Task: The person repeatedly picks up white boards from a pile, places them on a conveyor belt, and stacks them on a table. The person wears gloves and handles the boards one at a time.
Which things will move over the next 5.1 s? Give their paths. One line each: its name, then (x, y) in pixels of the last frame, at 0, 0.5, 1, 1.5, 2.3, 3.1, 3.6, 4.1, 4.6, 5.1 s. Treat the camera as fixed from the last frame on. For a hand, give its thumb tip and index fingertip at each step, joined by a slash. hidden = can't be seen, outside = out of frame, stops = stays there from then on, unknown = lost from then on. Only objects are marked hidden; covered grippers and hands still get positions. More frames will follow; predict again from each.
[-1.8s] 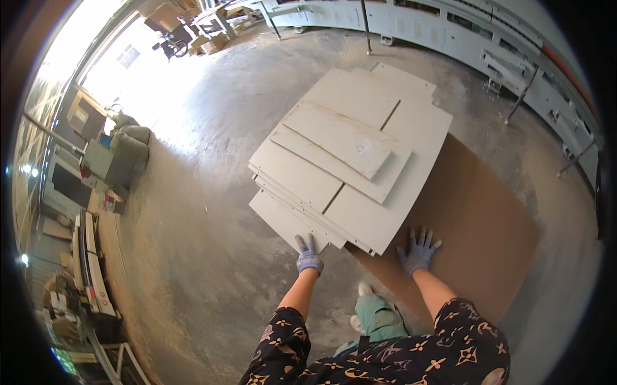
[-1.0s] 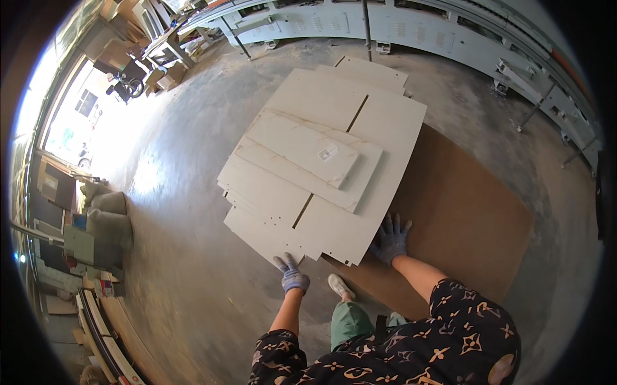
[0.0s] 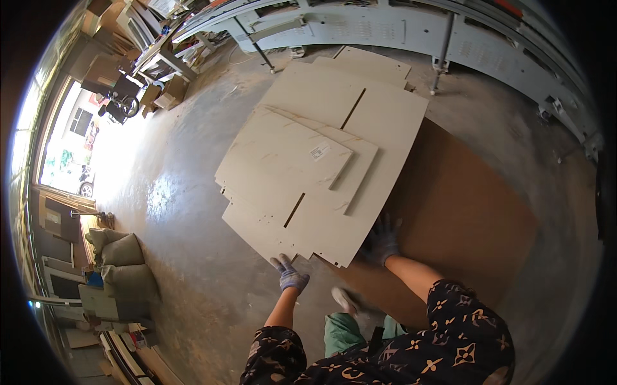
brown-topped cart loaded with boards: (448, 202) (376, 147) (315, 105) (271, 83) (261, 83) (246, 93) stops
narrow marble-patterned white board: (299, 148) (260, 116) (233, 97) (221, 79) (215, 80) (200, 79) (200, 79) (198, 78) (196, 77) (193, 71)
wide marble-patterned white board: (318, 188) (275, 150) (247, 128) (238, 103) (235, 102) (229, 93) (216, 89) (216, 89) (216, 89) (219, 81)
large white board with long groove: (333, 109) (275, 78) (241, 64) (222, 52) (212, 106) (194, 74) stops
left hand: (308, 277)/(279, 255) (260, 224)/(237, 205) (227, 180)/(209, 166) (207, 146)/(198, 136) (179, 142)/(181, 137) (147, 167)/(149, 169) (164, 108)/(169, 108) (182, 84)/(188, 85) (191, 77)/(197, 76) (200, 64)/(205, 67)
right hand: (355, 242)/(363, 217) (301, 190)/(308, 169) (255, 147)/(263, 130) (238, 120)/(243, 106) (230, 116)/(238, 105) (202, 93)/(208, 89) (176, 109)/(179, 105) (179, 90)/(183, 91) (181, 89)/(183, 90) (185, 79)/(188, 77)

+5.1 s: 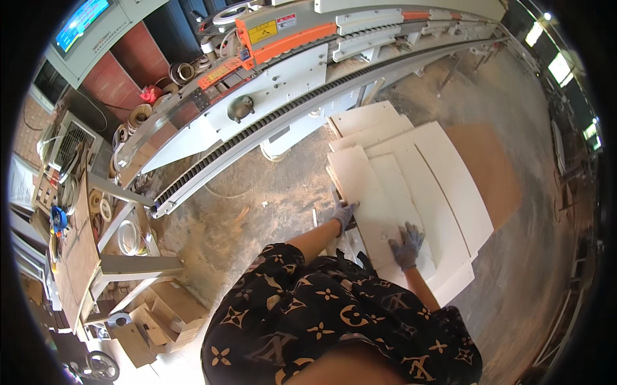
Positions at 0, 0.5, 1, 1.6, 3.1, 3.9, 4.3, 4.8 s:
narrow marble-patterned white board: (400, 210) (405, 189) (405, 189) (405, 189) (405, 189) (406, 190) (388, 186) (318, 155)
wide marble-patterned white board: (368, 207) (369, 197) (380, 232) (362, 220) (245, 96) (334, 56) stops
left hand: (356, 201)/(351, 201) (363, 195)/(359, 196) (351, 211)/(345, 207) (347, 234)/(345, 232) (228, 109)/(242, 110) (340, 164)/(337, 149) (353, 156)/(347, 148) (274, 131)/(276, 130)
right hand: (389, 239)/(400, 227) (405, 239)/(410, 233) (435, 271)/(447, 274) (411, 281)/(401, 274) (290, 140)/(289, 141) (432, 222)/(449, 229) (411, 241)/(417, 242) (373, 207)/(366, 206)

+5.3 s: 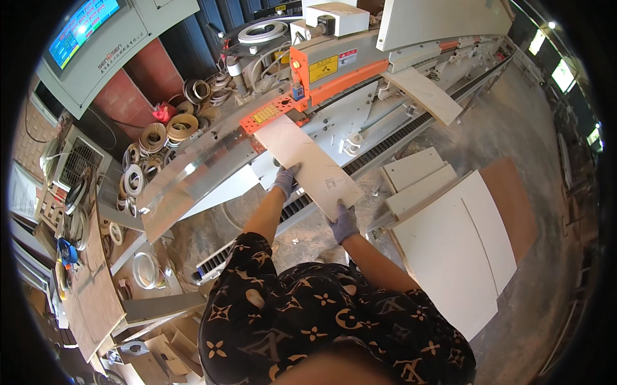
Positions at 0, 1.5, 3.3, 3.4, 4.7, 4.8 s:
narrow marble-patterned white board: (308, 166) (456, 86) stops
large white board with long groove: (453, 250) (454, 258) (433, 280) (428, 279) (266, 220) (272, 218)
left hand: (298, 161)/(296, 160) (290, 198)/(288, 211) (374, 285)/(362, 279) (372, 288)/(359, 283) (201, 260)/(196, 252) (205, 254)/(204, 247)
right hand: (339, 199)/(343, 199) (428, 297)/(437, 302) (460, 351)/(455, 346) (458, 352)/(453, 347) (277, 313)/(270, 311) (278, 309)/(271, 306)

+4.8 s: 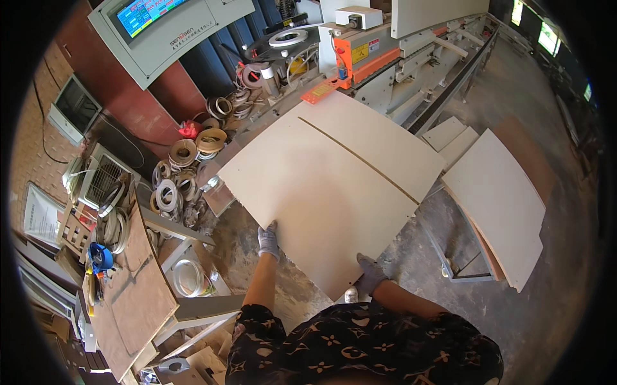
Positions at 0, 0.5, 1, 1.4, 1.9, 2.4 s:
large white board with long groove: (330, 186) (347, 168) (371, 135) stops
large white board with short groove: (496, 202) (496, 202) (496, 202) (498, 205) (492, 209) (487, 249)
left hand: (273, 221)/(269, 218) (291, 196)/(292, 196) (314, 182)/(305, 180) (354, 237)/(347, 228) (412, 234)/(403, 228) (428, 239)/(432, 242)
right hand: (358, 255)/(350, 256) (377, 225)/(364, 225) (434, 225)/(430, 226) (506, 280)/(507, 287) (484, 295)/(481, 296) (497, 317)/(491, 312)

